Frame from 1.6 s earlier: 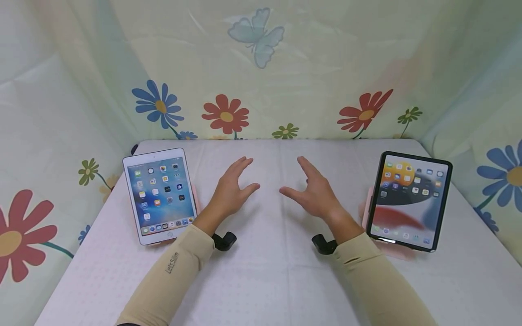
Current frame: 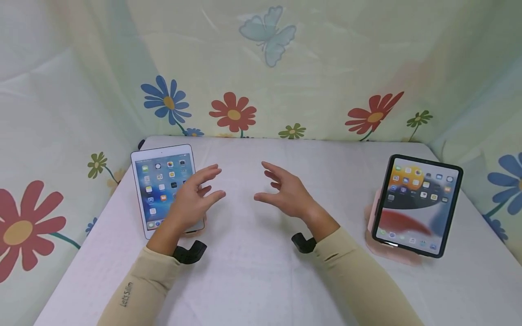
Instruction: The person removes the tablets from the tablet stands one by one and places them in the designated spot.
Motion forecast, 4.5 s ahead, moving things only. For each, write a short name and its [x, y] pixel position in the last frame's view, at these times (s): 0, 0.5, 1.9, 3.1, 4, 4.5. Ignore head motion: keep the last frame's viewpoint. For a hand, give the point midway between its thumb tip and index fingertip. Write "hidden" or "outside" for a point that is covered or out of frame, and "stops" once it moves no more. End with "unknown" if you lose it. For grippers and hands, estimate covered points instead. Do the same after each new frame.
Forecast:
left hand: [235, 180] [222, 179] [156, 167] [148, 168] [153, 167] [154, 167]
right hand: [269, 179] [263, 179] [239, 174] [216, 172] [204, 167] [198, 167]

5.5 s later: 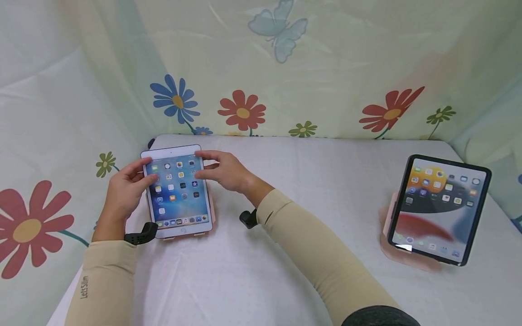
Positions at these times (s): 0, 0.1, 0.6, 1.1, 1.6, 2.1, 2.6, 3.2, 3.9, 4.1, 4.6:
white tablet: [177, 191] [178, 191] [183, 188] [203, 182] [226, 182] [245, 185] [258, 190] [267, 196] [268, 201] stops
left hand: [163, 165] [164, 164] [168, 159] [191, 151] [217, 150] [239, 155] [254, 160] [263, 168] [266, 173] stops
right hand: [207, 163] [208, 163] [215, 157] [238, 151] [263, 151] [282, 156] [296, 164] [304, 170] [303, 175] stops

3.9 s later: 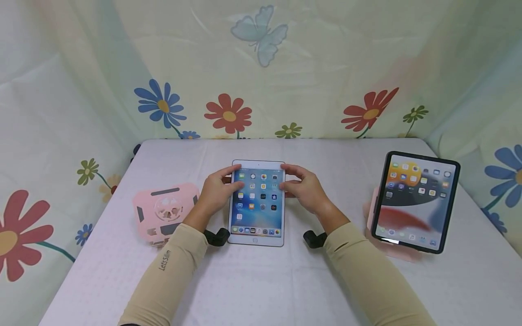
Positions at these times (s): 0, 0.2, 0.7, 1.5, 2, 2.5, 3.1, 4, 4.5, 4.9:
white tablet: [257, 202] [257, 202] [256, 203] [254, 206] [252, 208] [250, 209] [248, 212] stops
right hand: [290, 175] [290, 176] [290, 178] [285, 180] [283, 181] [279, 184] stops

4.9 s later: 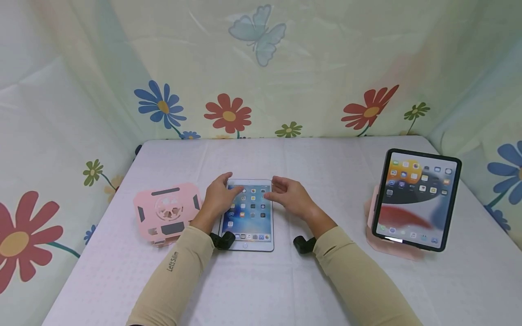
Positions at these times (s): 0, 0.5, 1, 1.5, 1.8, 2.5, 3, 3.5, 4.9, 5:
left hand: [249, 179] [259, 173] [281, 170] [308, 175] [322, 172] [352, 168] [372, 162] [383, 165] [407, 172] [407, 172]
right hand: [280, 185] [290, 177] [330, 178] [389, 180] [425, 181] [487, 168] [491, 173] [485, 175] [469, 171] [469, 171]

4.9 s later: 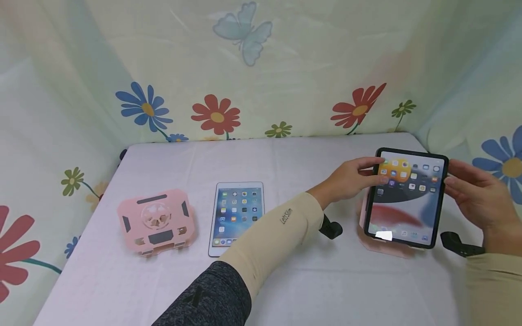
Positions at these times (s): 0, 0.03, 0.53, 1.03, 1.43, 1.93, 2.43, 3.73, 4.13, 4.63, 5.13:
black tablet: [405, 197] [406, 198] [405, 198] [406, 199] [406, 198] [399, 195] [383, 196] [328, 197] [315, 199] [305, 202] [300, 205]
left hand: [396, 171] [397, 171] [398, 171] [397, 171] [397, 171] [390, 167] [373, 168] [316, 165] [303, 168] [293, 172] [288, 174]
right hand: [455, 168] [455, 168] [452, 169] [449, 170] [449, 168] [446, 169] [429, 169] [367, 164] [352, 165] [341, 169] [334, 171]

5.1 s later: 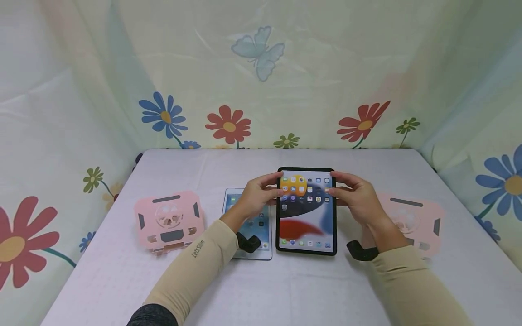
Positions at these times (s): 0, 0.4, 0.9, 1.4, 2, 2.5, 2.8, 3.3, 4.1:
black tablet: [307, 210] [303, 212] [301, 213] [301, 213] [300, 216] [300, 220] [300, 220] [300, 222] hidden
left hand: [296, 181] [294, 184] [293, 186] [292, 187] [290, 188] [289, 191] stops
right hand: [340, 180] [336, 183] [334, 185] [332, 184] [333, 187] [332, 193] [331, 195] [329, 197] unknown

